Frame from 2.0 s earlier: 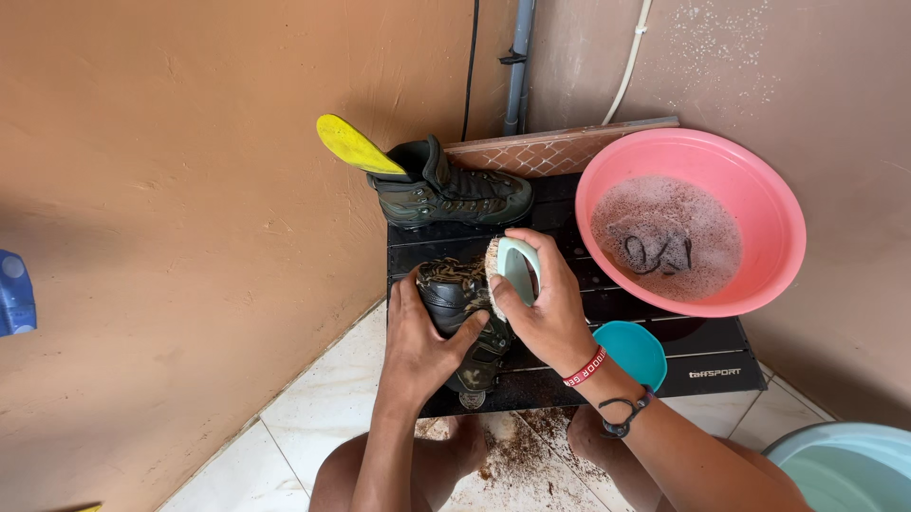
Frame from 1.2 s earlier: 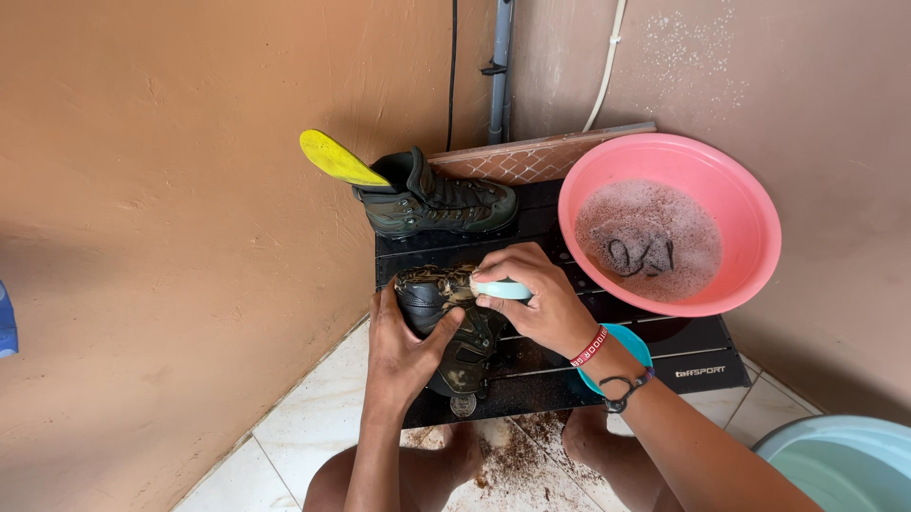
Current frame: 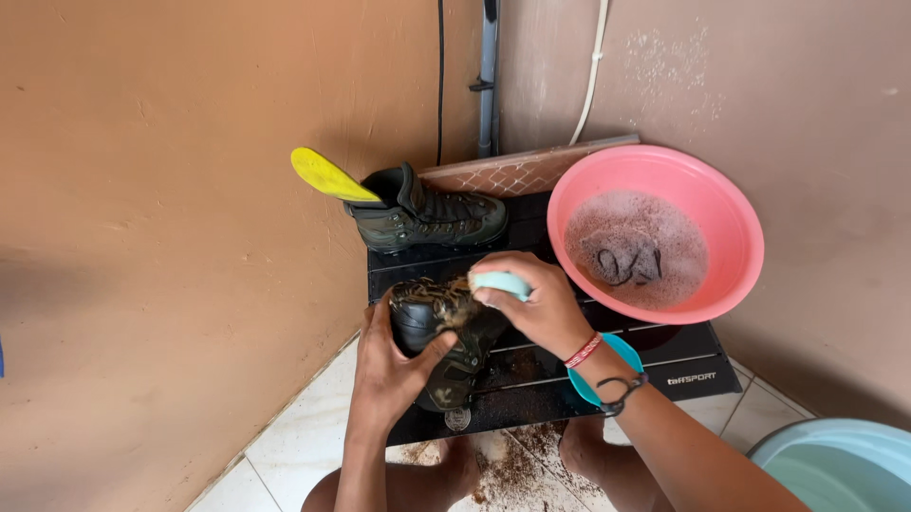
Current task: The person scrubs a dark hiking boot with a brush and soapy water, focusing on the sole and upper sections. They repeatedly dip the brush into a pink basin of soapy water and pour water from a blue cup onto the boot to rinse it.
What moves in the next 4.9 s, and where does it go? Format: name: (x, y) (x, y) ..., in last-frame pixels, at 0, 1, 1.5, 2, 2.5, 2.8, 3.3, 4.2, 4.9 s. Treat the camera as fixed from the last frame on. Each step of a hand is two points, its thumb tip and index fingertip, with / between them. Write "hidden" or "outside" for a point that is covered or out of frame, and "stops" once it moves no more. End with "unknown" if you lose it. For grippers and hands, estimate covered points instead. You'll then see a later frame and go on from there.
dark hiking boot with muddy sole: (444, 330) (456, 335) (443, 363) stops
light blue scrub brush: (498, 284) (522, 279) (518, 307) (442, 296) (406, 320) (413, 331) (431, 328) (408, 324) (384, 343)
small teal plastic bowl: (605, 367) (605, 367) (605, 367) (605, 367) (606, 378) (548, 329) (437, 268) (418, 267) (389, 291)
left hand: (458, 335)/(412, 292) (452, 396)/(415, 318) (477, 335)/(444, 276) (442, 325)/(431, 318) (405, 311)/(381, 300) (422, 318)/(420, 304) (429, 318)/(436, 305) (420, 320)/(407, 296) (386, 328)/(362, 299)
right hand: (475, 295)/(473, 274) (522, 267)/(501, 250) (526, 247)/(490, 261) (595, 326)/(624, 331) (647, 372)/(622, 354) (595, 319)/(565, 294) (485, 272)/(480, 221) (475, 276)/(472, 212) (444, 299)/(445, 225)

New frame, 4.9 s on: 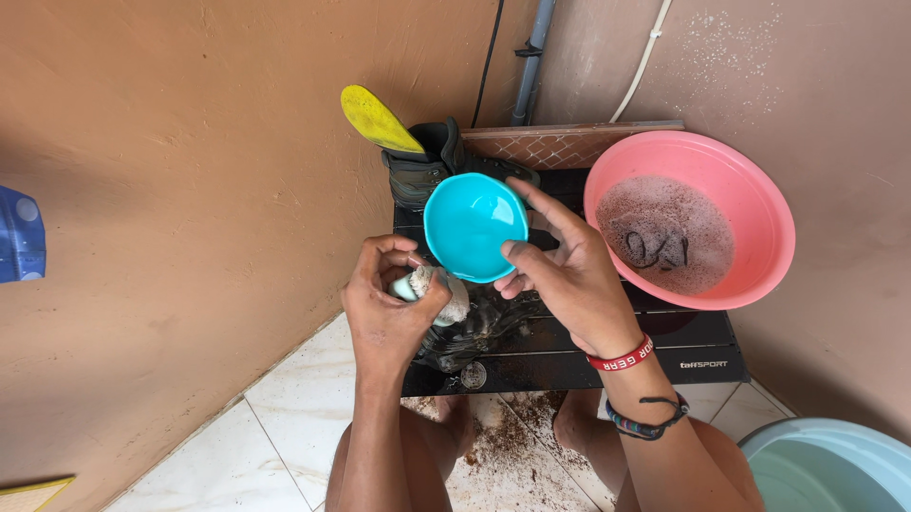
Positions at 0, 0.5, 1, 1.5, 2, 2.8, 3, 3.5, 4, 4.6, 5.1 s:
light blue scrub brush: (433, 292) (405, 300) (430, 284) (453, 276) (454, 271) (481, 276) (480, 277) (474, 285) (452, 259) (482, 271) (529, 253)
small teal plastic bowl: (475, 228) (457, 240) (484, 232) (514, 231) (491, 213) (504, 213) (530, 210) (593, 322) (610, 336) (632, 320) (632, 320)
left hand: (436, 277)/(415, 245) (404, 276)/(381, 251) (446, 267)/(424, 246) (471, 263)/(458, 238) (425, 239)/(439, 228) (484, 261)/(473, 238) (502, 263)/(478, 246) (490, 255)/(469, 255) (450, 229)/(437, 222) (427, 238)/(461, 240) (508, 311)/(451, 233)
right hand: (507, 251)/(514, 179) (489, 263)/(490, 192) (515, 253)/(518, 184) (538, 255)/(547, 188) (513, 251)/(535, 177) (520, 267)/(542, 192) (543, 264)/(575, 179) (600, 325)/(598, 278) (641, 331)/(628, 308) (533, 321)/(530, 254) (537, 255)/(534, 254)

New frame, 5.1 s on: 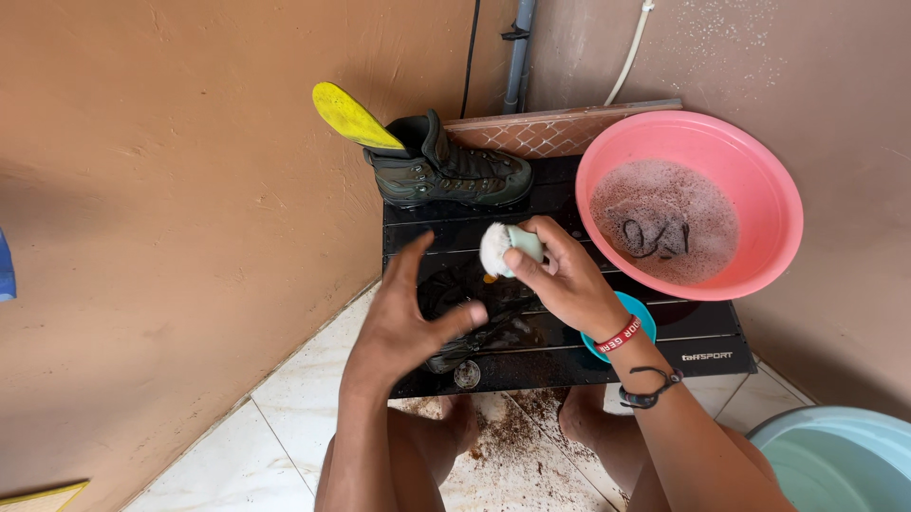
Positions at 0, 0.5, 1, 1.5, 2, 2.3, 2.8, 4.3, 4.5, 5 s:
light blue scrub brush: (511, 250) (485, 275) (500, 272) (503, 276) (503, 276) (501, 284) (499, 284) (488, 291) (500, 279) (495, 280)
left hand: (487, 314)/(429, 234) (473, 341)/(441, 269) (474, 356)/(454, 276) (473, 358)/(456, 277) (471, 358)/(456, 278) (474, 361)/(458, 281) (473, 357)/(456, 275) (478, 363)/(470, 287) stops
right hand: (518, 253)/(518, 251) (475, 305)/(483, 296) (485, 299)/(498, 298) (488, 301)/(508, 295) (489, 304)/(510, 299) (487, 318)/(519, 308) (482, 319)/(514, 306) (461, 333)/(502, 313) (482, 317)/(511, 304) (473, 310)/(505, 307)

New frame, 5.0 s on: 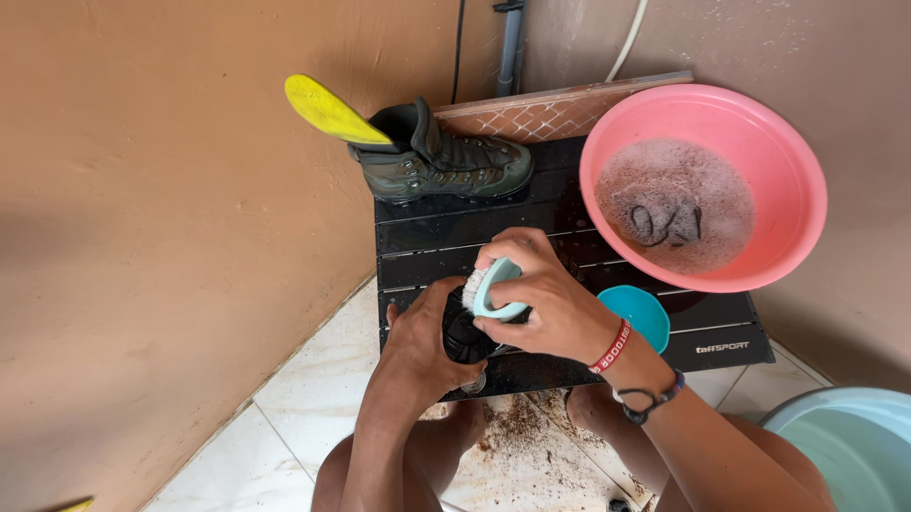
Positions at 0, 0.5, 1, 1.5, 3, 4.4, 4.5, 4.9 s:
dark hiking boot with muddy sole: (467, 327) (475, 326) (472, 325) (472, 326) (474, 329) (474, 338) stops
left hand: (481, 368)/(470, 289) (486, 367)/(469, 288) (484, 370)/(450, 287) (485, 372)/(443, 278) (496, 371)/(462, 293) (497, 377)/(450, 248) (500, 373)/(441, 240) (496, 378)/(437, 244)
right hand: (472, 323)/(506, 318) (487, 312)/(505, 301) (474, 309)/(507, 294) (476, 303)/(501, 294) (479, 303)/(502, 303) (463, 321)/(486, 313) (474, 321)/(496, 315) (477, 329)/(496, 322)

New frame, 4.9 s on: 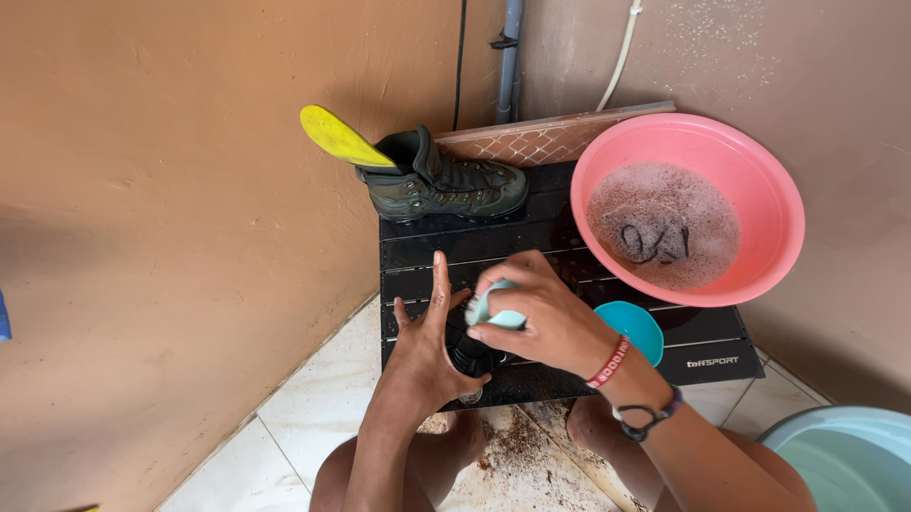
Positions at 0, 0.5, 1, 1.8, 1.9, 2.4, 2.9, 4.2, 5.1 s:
light blue scrub brush: (495, 306) (484, 290) (492, 307) (477, 293) (482, 299) (491, 309) (503, 321) (493, 330) (530, 302)
left hand: (490, 383)/(435, 256) (494, 380)/(443, 257) (487, 387)/(465, 304) (493, 388)/(466, 320) (492, 392)/(462, 309) (486, 389)/(470, 314) (488, 388)/(471, 307) (479, 391)/(473, 303) (508, 376)/(484, 298)
right hand: (471, 334)/(489, 328) (451, 317)/(474, 303) (471, 342)/(495, 329) (450, 315)/(470, 304) (457, 322)/(484, 314) (463, 332)/(486, 326) (487, 348)/(515, 342) (478, 356)/(500, 348) (507, 320)/(525, 291)

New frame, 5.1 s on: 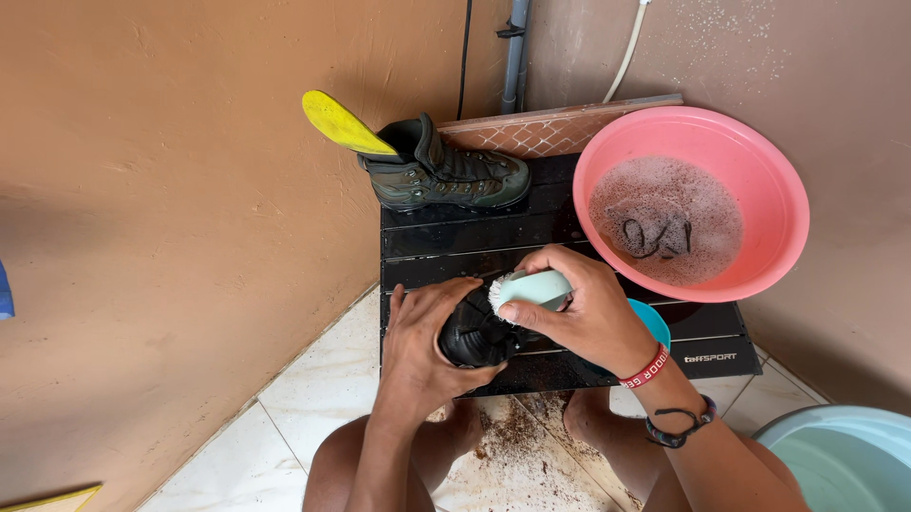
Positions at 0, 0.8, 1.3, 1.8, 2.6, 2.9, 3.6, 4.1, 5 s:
dark hiking boot with muddy sole: (478, 327) (479, 342) (484, 346) (483, 339) (485, 343) (482, 341) (506, 346) (500, 315) (451, 306)
light blue scrub brush: (528, 292) (510, 314) (521, 312) (518, 310) (514, 307) (512, 304) (527, 290) (551, 269) (498, 294)
left hand: (504, 366)/(482, 287) (508, 365)/(492, 284) (510, 368)/(504, 289) (516, 365)/(498, 285) (519, 370)/(501, 286) (524, 369)/(497, 288) (527, 378)/(506, 290) (502, 374)/(473, 285) (471, 340)/(440, 267)
right hand: (504, 310)/(523, 281) (484, 360)/(514, 350) (489, 354)/(520, 345) (515, 322)/(532, 342) (512, 326)/(526, 341) (514, 318)/(529, 337) (534, 296)/(557, 305) (544, 253)/(541, 248) (465, 323)/(505, 310)

